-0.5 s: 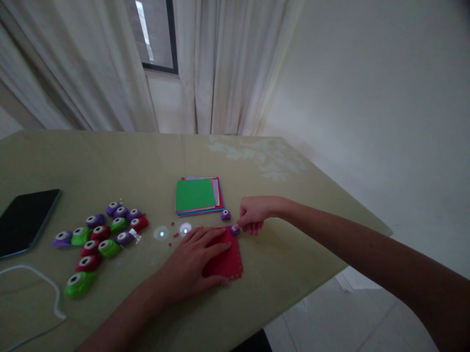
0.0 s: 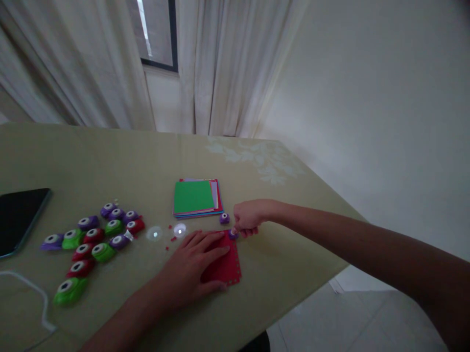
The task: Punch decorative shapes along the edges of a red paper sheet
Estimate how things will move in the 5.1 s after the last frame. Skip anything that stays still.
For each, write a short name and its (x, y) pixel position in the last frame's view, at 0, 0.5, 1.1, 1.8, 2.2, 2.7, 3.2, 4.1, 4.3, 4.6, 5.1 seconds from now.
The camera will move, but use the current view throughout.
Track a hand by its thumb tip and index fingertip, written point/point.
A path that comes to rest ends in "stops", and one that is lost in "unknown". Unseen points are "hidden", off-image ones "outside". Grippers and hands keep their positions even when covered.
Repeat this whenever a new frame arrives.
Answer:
red paper sheet: (221, 262) (221, 262) (221, 262) (219, 263) (211, 262) (197, 244) (199, 248) (198, 264) (195, 269) (195, 268) (191, 266)
purple craft punch: (234, 235) (233, 234) (235, 232) (238, 221) (240, 214) hidden hidden hidden hidden hidden hidden
purple craft punch: (225, 218) (225, 218) (225, 218) (225, 218) (225, 218) (220, 218) (219, 221) (218, 225) (217, 224) (217, 222) (215, 220)
left hand: (225, 286)/(233, 248) (225, 286)/(233, 248) (224, 285)/(231, 249) (223, 281)/(234, 249) (218, 278)/(229, 252) (200, 249)/(203, 225) (209, 249)/(202, 229) (209, 251)/(203, 228) (206, 235)/(204, 225) (202, 227)/(204, 229) (200, 227)/(202, 228)
right hand: (232, 236)/(246, 237) (232, 236)/(245, 236) (236, 224)/(244, 225) (238, 226)/(237, 219) (239, 219)/(236, 211) (223, 222)/(216, 219) (219, 226)/(215, 219) (221, 231)/(215, 225) (220, 231)/(213, 224) (217, 229)/(212, 219) (219, 226)/(212, 219)

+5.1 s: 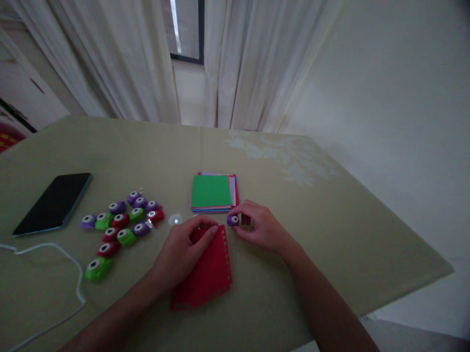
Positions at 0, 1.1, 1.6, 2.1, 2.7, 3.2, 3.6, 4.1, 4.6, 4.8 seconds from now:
red paper sheet: (205, 267) (205, 269) (203, 273) (200, 277) (203, 263) (205, 264) (206, 263) (207, 262) (207, 261) (203, 261)
purple craft punch: (233, 220) (258, 195) stops
red craft punch: (155, 215) (155, 215) (161, 211) (166, 207) (240, 225) (234, 225) stops
right hand: (236, 227)/(229, 218) (260, 199)/(257, 192) (138, 231)/(146, 216) (160, 211)/(166, 207) (238, 231)/(235, 224) (235, 233)/(232, 225) (234, 232)/(232, 224) (234, 231)/(232, 223) stops

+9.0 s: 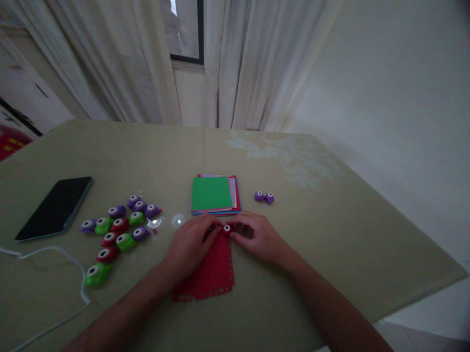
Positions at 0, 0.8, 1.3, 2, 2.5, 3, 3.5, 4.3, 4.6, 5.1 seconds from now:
red paper sheet: (209, 265) (211, 264) (211, 264) (211, 263) (211, 264) (209, 267) (211, 266) (211, 229) (209, 232) (211, 226)
red craft punch: (226, 230) (228, 229) (229, 229) (228, 228) (228, 229) (239, 222) (246, 222) hidden hidden hidden
left hand: (219, 227)/(223, 229) (219, 227)/(222, 230) (219, 227)/(223, 229) (218, 227)/(223, 227) (220, 228)/(223, 230) (219, 227)/(221, 231) (215, 229)/(220, 231) (211, 220)/(203, 205) (208, 218)/(201, 206) (206, 218)/(199, 208)
right hand: (231, 235)/(224, 227) (225, 229)/(228, 224) (224, 230)/(237, 230) (225, 232)/(235, 227) (227, 238)/(229, 224) (241, 228)/(239, 225) (236, 224)/(236, 223) (239, 217)/(238, 221) stops

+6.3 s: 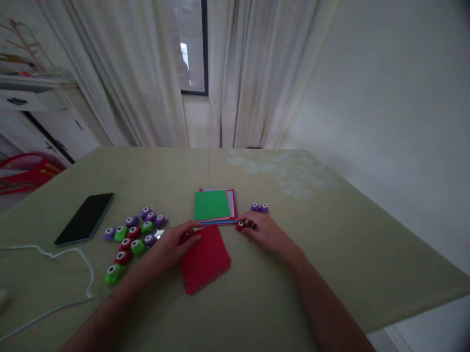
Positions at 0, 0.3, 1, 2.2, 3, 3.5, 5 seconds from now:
red paper sheet: (203, 258) (208, 259) (208, 264) (201, 260) (201, 260) (201, 260) (199, 229)
red craft punch: (241, 226) (246, 224) (253, 213) stops
purple craft punch: (151, 241) (151, 241) (151, 241) (173, 233) (212, 251) (228, 230) (234, 229)
left hand: (201, 235)/(205, 229) (203, 233)/(206, 229) (204, 238)/(210, 233) (171, 233)/(178, 234) (206, 249)/(219, 243) (192, 230)/(195, 221) (197, 228)/(197, 233)
right hand: (243, 231)/(237, 225) (248, 229)/(241, 222) (255, 217)/(253, 211) (228, 228)/(231, 222) (209, 260)/(211, 235) (222, 240)/(221, 225) (230, 238)/(232, 226)

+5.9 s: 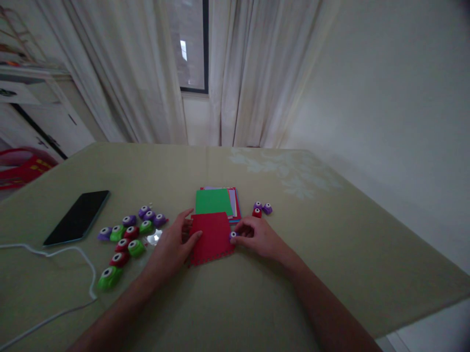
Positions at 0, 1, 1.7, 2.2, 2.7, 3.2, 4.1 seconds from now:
left hand: (200, 228)/(195, 210) (212, 250)/(223, 235) stops
right hand: (230, 241)/(234, 235) (233, 248)/(233, 240) stops

